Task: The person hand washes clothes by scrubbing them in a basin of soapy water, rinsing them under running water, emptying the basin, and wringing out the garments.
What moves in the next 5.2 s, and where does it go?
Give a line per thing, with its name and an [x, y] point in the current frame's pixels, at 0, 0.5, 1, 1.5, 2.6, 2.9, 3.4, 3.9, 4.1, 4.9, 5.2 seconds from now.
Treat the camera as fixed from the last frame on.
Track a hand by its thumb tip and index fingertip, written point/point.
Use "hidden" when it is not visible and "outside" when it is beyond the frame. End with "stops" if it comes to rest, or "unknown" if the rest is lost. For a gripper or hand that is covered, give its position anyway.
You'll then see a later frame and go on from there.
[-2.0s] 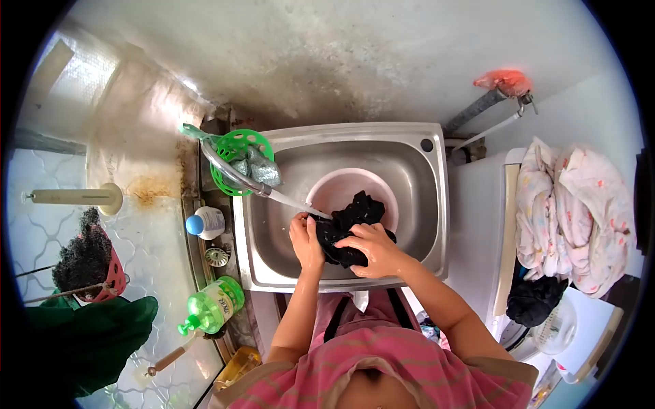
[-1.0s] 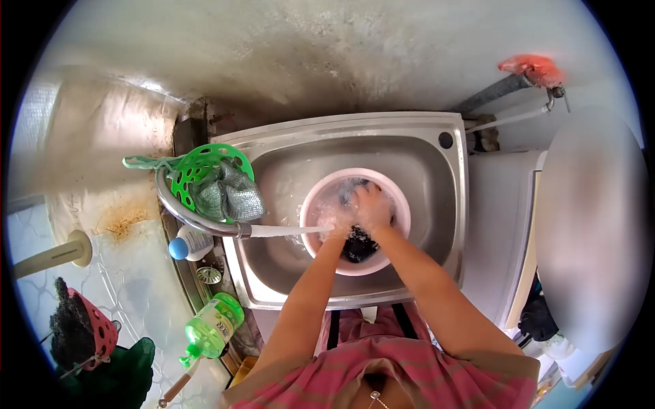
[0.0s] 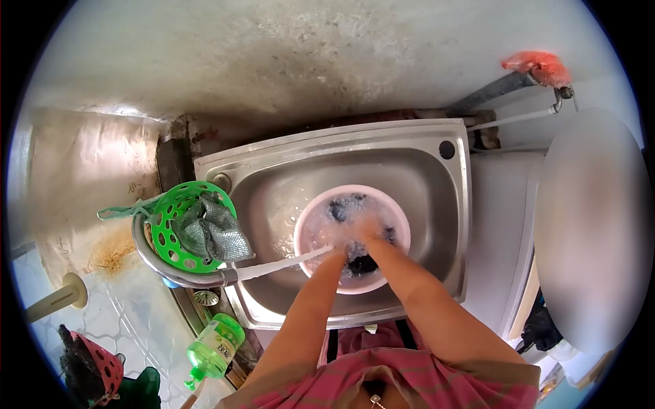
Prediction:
black garment with purple patch: [356, 243] [350, 243] [356, 238] [348, 249] [352, 259] [351, 262] [335, 255] [348, 251] [351, 254] [342, 282] [355, 257]
left hand: [346, 228]/[335, 218] [320, 220]/[325, 212] [349, 240]/[340, 222] [341, 222]/[332, 221] [341, 233]/[329, 228] [340, 227]/[329, 225] [290, 247]/[307, 243] [330, 240]/[322, 226] [333, 230]/[325, 224] [273, 262]/[286, 245] [338, 243]/[329, 231]
right hand: [348, 226]/[355, 218] [353, 256]/[350, 245] [355, 247]/[359, 235] [341, 210]/[346, 207] [347, 227]/[348, 216] [348, 216]/[353, 205] [336, 278]/[342, 266] [346, 238]/[339, 221] [338, 221]/[343, 209] [345, 331]/[348, 324] [340, 250]/[342, 227]

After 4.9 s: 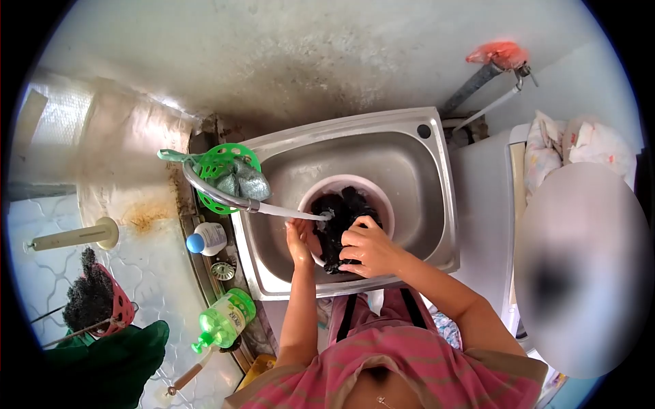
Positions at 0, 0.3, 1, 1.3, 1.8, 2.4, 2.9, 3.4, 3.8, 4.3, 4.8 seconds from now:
black garment with purple patch: [341, 222] [356, 228] [352, 229] [336, 226] [322, 261] [266, 287] [334, 291] [323, 286] [337, 268] [367, 265] [384, 267]
left hand: [285, 222]/[297, 214] [341, 218]/[333, 209] [339, 215]/[331, 203] [314, 227]/[320, 216] [290, 266]/[304, 248] [231, 306]/[242, 283] [309, 312]/[335, 295] [346, 286]/[340, 279] [337, 260]/[335, 250] [256, 205]/[252, 204] [278, 215]/[265, 198]
right hand: [345, 268]/[347, 260] [342, 219]/[344, 200] [338, 203]/[344, 199] [317, 243]/[324, 245] [385, 211]/[400, 199] [375, 232]/[387, 218] [328, 263]/[327, 240] [327, 288]/[337, 287] [331, 266]/[332, 256] [343, 256]/[351, 248] [386, 246]/[376, 247]

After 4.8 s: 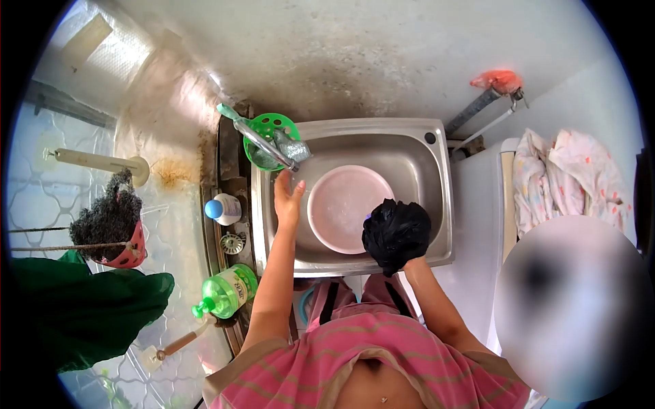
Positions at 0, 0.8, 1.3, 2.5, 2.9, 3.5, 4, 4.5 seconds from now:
black garment with purple patch: [396, 234] [301, 303] [286, 356] outside outside outside outside outside
pink plastic basin: [351, 209] [351, 209] [352, 209] [335, 355] [343, 370] [335, 383] [331, 389] [333, 406]
left hand: [305, 186]/[292, 172] [292, 315]/[295, 294] [284, 371]/[278, 357] outside outside outside outside outside
right hand: [399, 216]/[390, 216] [386, 219]/[389, 214] [383, 229]/[379, 222] [346, 348]/[340, 342] [346, 368]/[336, 360] [335, 383]/[316, 381] [334, 387]/[315, 392] [332, 397]/outside

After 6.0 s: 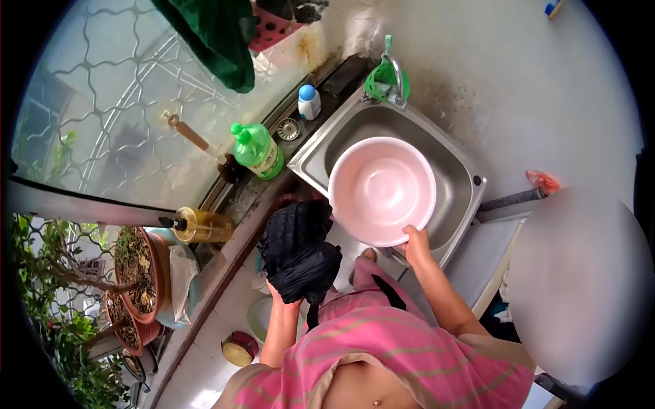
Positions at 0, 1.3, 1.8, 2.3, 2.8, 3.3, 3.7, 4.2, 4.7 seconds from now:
black garment with purple patch: [300, 251] [436, 200] stops
plain black garment: hidden [513, 324] [486, 341] [493, 254] [397, 175] [411, 154] [415, 151] [410, 171] [416, 131]
left hand: [274, 257]/[290, 241] [377, 115]/[367, 111] [360, 91]/[357, 93] [408, 159]/[411, 174] [374, 154]/[369, 156] [400, 115]/[407, 121] [408, 129]/[414, 114] [388, 181]/[393, 165] [386, 94]/[376, 90]
right hand: [403, 231]/[407, 213] [498, 287]/[508, 284] [505, 340]/[509, 356] [508, 259]/[520, 259] [426, 178]/[426, 182] [405, 197]/[432, 184] [418, 187]/[421, 187] [410, 167]/[415, 174] [440, 158]/[443, 169]

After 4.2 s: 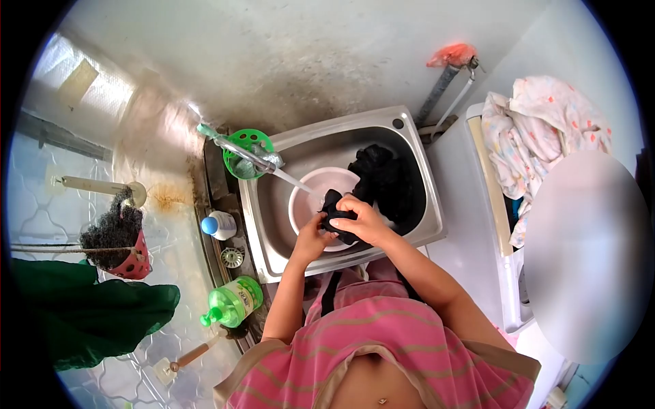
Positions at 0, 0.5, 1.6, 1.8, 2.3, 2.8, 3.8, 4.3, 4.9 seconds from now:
plain black garment: [340, 217] [306, 221] [330, 213] [321, 209] [328, 207] [330, 205] [332, 207] [331, 205] [334, 210]
left hand: [333, 232]/[323, 213] [249, 217]/[240, 215] [299, 222]/[307, 213] [278, 215]/[281, 212] [331, 214]/[321, 202] [328, 201]/[320, 202] [332, 210]/[327, 207] [323, 201]/[316, 199] [322, 214]/[316, 211]
right hand: [336, 220]/[346, 215] [350, 200]/[363, 200] [349, 208]/[358, 204] [352, 185]/[361, 189] [332, 207]/[332, 194] [330, 193]/[329, 186] [333, 203]/[330, 194] [325, 196]/[327, 185] [333, 200]/[334, 187]

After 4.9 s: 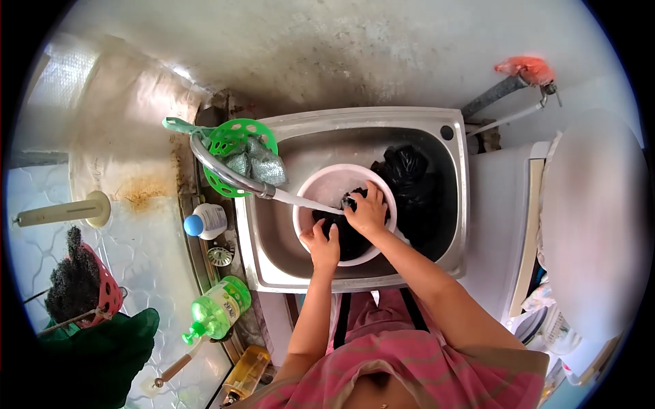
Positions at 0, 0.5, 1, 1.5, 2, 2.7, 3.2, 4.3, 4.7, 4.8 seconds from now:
plain black garment: [346, 227] [351, 224] [342, 226] [348, 216] [346, 221] [351, 224] [351, 223] [357, 222] [349, 214] [351, 208]
left hand: [331, 229]/[324, 220] [344, 205]/[327, 197] [314, 208]/[317, 202] [340, 222]/[322, 210] [347, 205]/[328, 198] [334, 228]/[334, 220] [345, 208]/[331, 205] [346, 209]/[330, 203] [334, 203]/[316, 197] [333, 214]/[322, 209]
right hand: [347, 211]/[351, 195] [344, 190]/[352, 185] [323, 233]/[331, 225] [345, 212]/[345, 195] [340, 198]/[348, 185] [353, 207]/[357, 197] [343, 198]/[351, 192] [340, 197]/[344, 191] [338, 202]/[347, 199] [342, 220]/[350, 217]

